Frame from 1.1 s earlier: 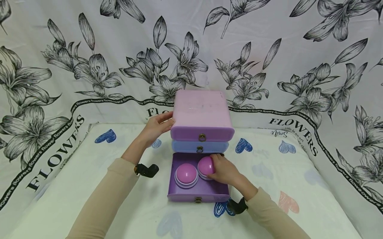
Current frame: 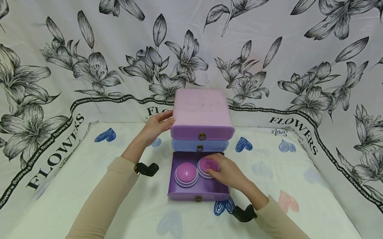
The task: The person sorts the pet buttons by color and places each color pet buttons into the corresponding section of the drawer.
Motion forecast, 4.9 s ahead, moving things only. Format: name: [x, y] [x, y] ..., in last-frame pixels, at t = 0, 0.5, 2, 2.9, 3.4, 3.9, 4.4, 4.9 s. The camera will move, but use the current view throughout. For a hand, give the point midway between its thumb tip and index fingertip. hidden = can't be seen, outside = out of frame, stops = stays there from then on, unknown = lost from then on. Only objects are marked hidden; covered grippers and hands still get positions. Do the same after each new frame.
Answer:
purple drawer: [199, 180] [199, 180] [199, 180] [199, 179] [199, 172] [199, 166] [198, 163] [198, 160]
right hand: [201, 166] [200, 181] [196, 210] [190, 205] [191, 192] [191, 181] [190, 175] [191, 168]

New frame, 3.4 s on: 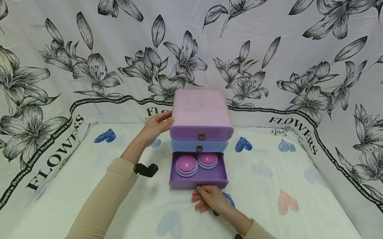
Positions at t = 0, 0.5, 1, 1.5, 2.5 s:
purple drawer: [198, 172] [198, 166] [198, 163] [198, 160] [198, 156]
right hand: [191, 193] [190, 182] [190, 175] [190, 169] [190, 163]

